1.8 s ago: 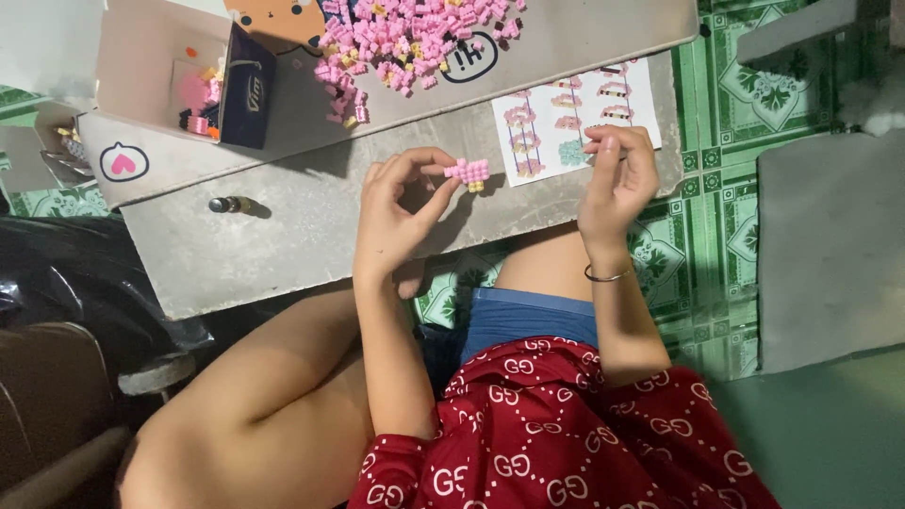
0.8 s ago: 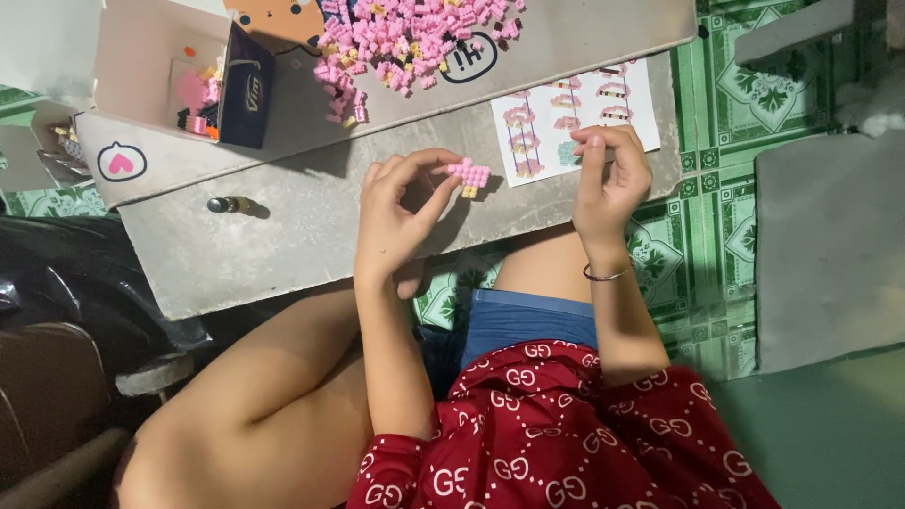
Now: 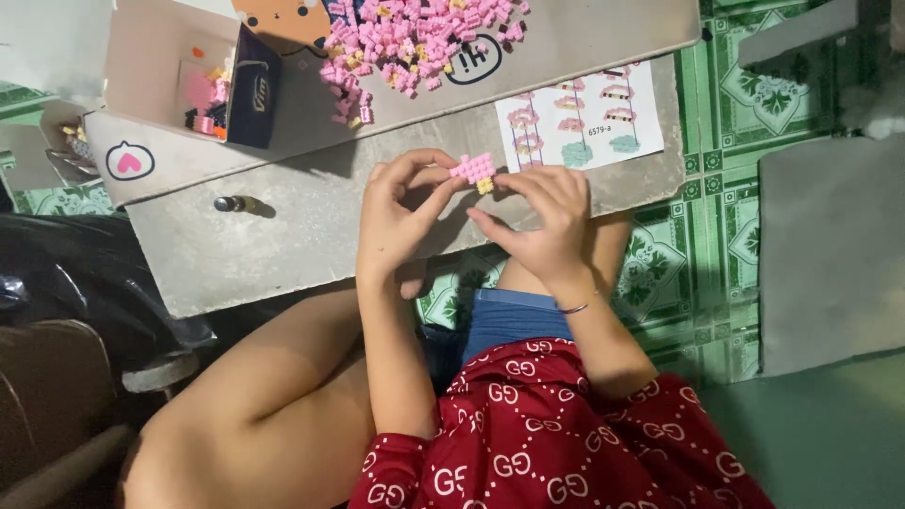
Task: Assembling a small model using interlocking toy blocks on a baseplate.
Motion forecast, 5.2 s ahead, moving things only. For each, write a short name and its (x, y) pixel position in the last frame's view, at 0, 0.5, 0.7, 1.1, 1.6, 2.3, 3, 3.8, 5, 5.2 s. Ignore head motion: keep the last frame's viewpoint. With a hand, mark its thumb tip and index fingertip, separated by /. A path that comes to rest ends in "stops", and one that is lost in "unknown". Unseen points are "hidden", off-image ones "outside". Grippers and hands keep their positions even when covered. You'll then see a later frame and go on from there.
left hand: (464, 178)/(456, 162) (466, 177)/(465, 156) (474, 184)/(466, 168) (475, 185)/(465, 172) (476, 187)/(466, 174) (479, 176)/(469, 169) (469, 178)/(470, 176) stops
right hand: (474, 206)/(496, 184) (479, 185)/(490, 175) (481, 184)/(485, 177) (482, 186)/(483, 179) (485, 190)/(483, 187) (492, 190)/(499, 177) (487, 193)/(492, 176) stops

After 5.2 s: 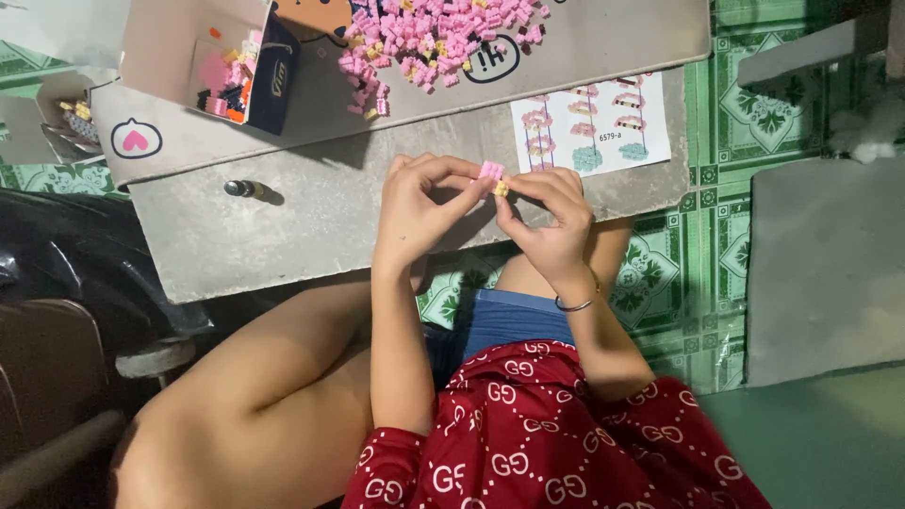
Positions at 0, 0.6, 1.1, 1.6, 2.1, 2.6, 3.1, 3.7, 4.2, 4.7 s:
left hand: (489, 181)/(487, 176) (490, 180)/(486, 176) (495, 185)/(490, 178) (499, 195)/(481, 139) (499, 210)/(489, 154) (493, 197)/(482, 158) (492, 204)/(482, 162) (490, 205)/(486, 163) (492, 211)/(484, 155) (478, 184)/(474, 168)
right hand: (496, 194)/(503, 182) (498, 194)/(505, 184) (494, 195)/(499, 186) (489, 198)/(493, 185) (497, 219)/(528, 160) (579, 191)/(576, 188) (557, 172)/(546, 174) (549, 178)/(538, 178) (556, 168)/(544, 165) (574, 135)/(567, 112)

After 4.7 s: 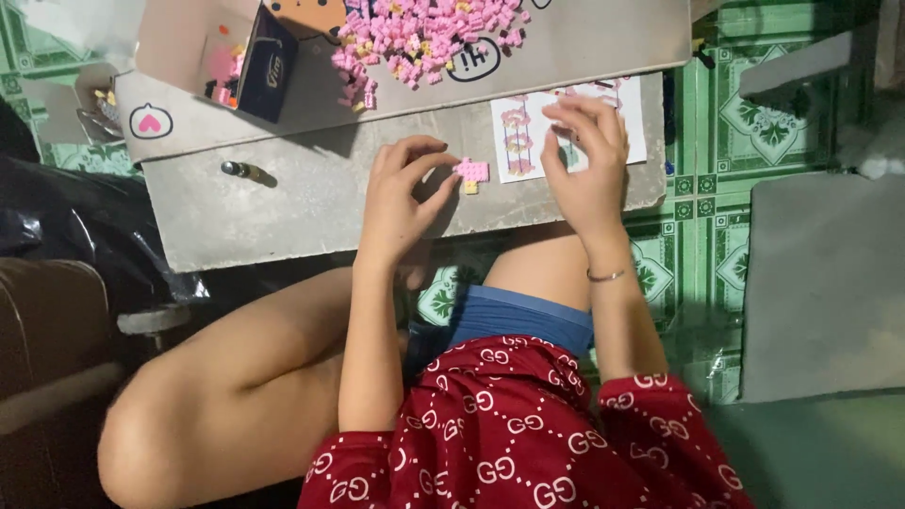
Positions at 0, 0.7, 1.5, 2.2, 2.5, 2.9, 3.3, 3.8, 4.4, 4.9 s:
small yellow block: (471, 187) (474, 164) (475, 166) (478, 165) (475, 168) (466, 191) stops
left hand: (458, 179)/(454, 164) (454, 191)/(459, 148) (458, 194)/(459, 157) (458, 195)/(461, 158) (455, 193)/(459, 156) (441, 200)/(452, 135) (468, 206)/(450, 126) stops
right hand: (550, 136)/(541, 114) (491, 107)/(491, 103) (469, 184)/(466, 179) (475, 190)/(465, 183) (496, 247)/(476, 234) (572, 243)/(591, 253) (561, 245)/(585, 243) (564, 243)/(594, 215) (536, 301)/(538, 291) (562, 279)/(553, 273)

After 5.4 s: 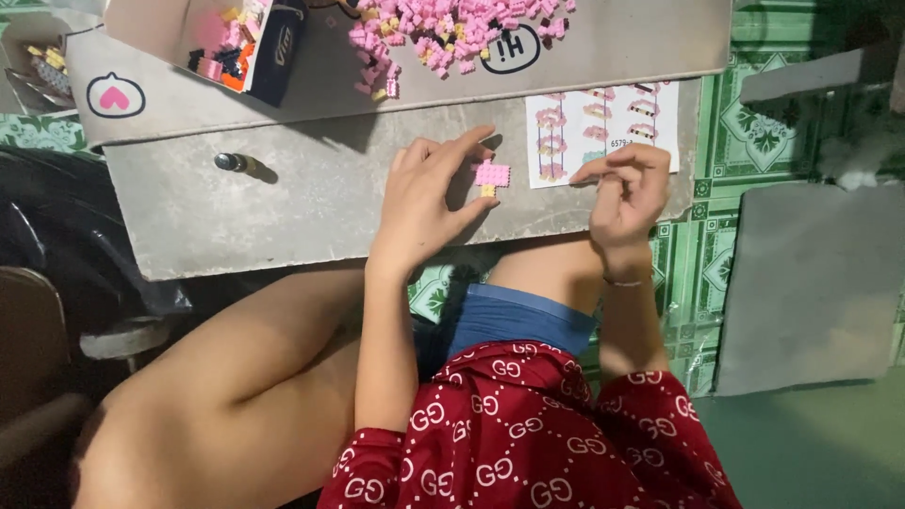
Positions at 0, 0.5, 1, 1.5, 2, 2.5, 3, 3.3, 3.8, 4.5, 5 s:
pink block model: (492, 174) (492, 174) (495, 174) (496, 173) (490, 166) (490, 167) (490, 166) (491, 167) (489, 164) (492, 145) (480, 148)
small yellow block: (488, 191) (488, 191) (488, 190) (488, 188) (476, 174) (474, 169) (474, 169) (474, 168) (472, 166) hidden hidden
small pink block: hidden hidden hidden hidden (566, 23) (519, 162) (503, 164) (501, 165) hidden hidden (494, 152)
left hand: (492, 205)/(490, 130) (496, 205)/(492, 129) (493, 202)/(492, 132) (495, 199)/(495, 131) (500, 187)/(488, 125) (489, 193)/(485, 124) (488, 194)/(484, 125) (489, 194)/(483, 122) (492, 191)/(483, 123) (478, 172)/(488, 122) (472, 183)/(484, 115)
right hand: (609, 174)/(611, 161) (599, 161)/(580, 153) (578, 143)/(569, 145) (573, 95)/(576, 71) (567, 29)/(564, 12) (522, 165)/(516, 158) (510, 168)/(506, 159) (509, 170)/(504, 161) (508, 196)/(500, 166) outside/(554, 2) outside/(567, 35)

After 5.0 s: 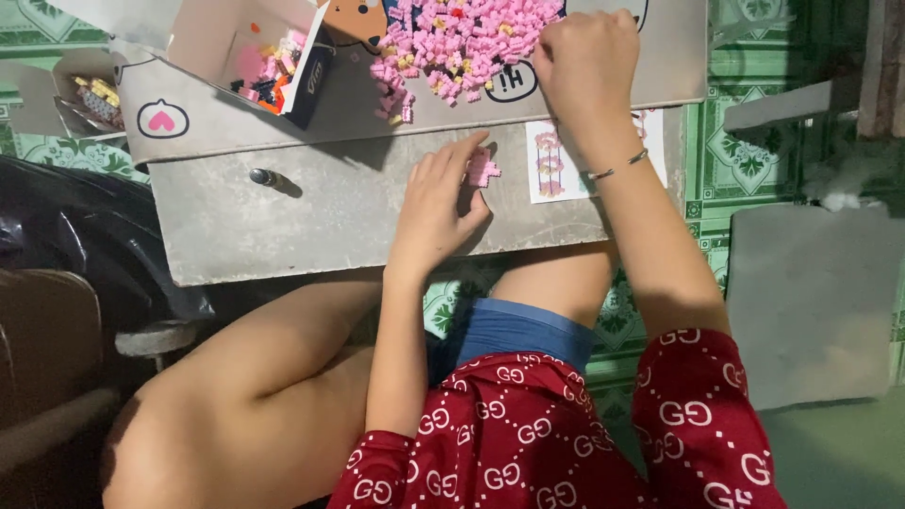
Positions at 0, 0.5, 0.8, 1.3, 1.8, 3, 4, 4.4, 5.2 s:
small pink block: hidden (560, 28) (539, 135) (497, 175) (497, 174) hidden hidden hidden hidden
right hand: (553, 39)/(558, 71) (563, 41)/(562, 38) (536, 147)/(541, 136) (505, 179)/(501, 176) stops

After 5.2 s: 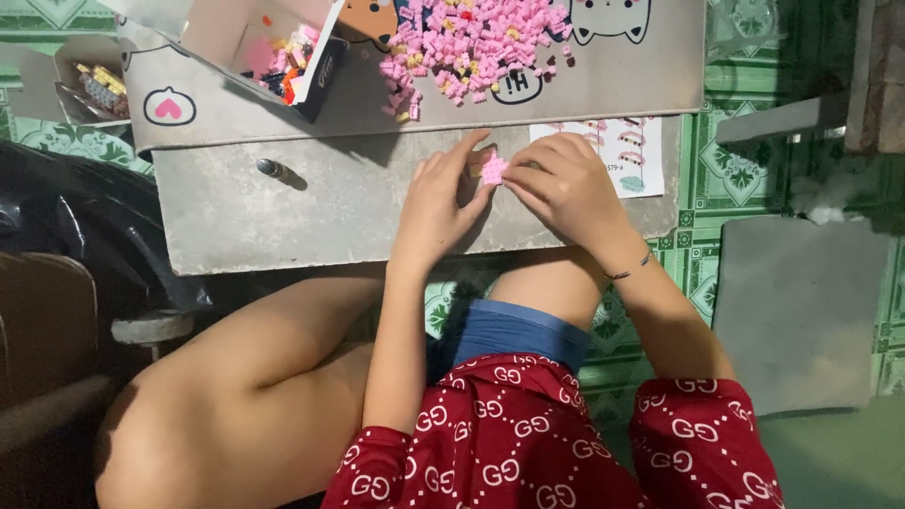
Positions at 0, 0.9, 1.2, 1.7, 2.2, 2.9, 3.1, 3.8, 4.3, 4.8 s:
right hand: (507, 177)/(508, 175) (507, 177)/(508, 173) (508, 176)/(509, 174) (508, 176)/(511, 175) (508, 174)/(511, 174) (508, 175)/(511, 172) (508, 176)/(507, 174) (505, 177)/(507, 176) (508, 178)/(510, 182) (483, 110)/(482, 98)

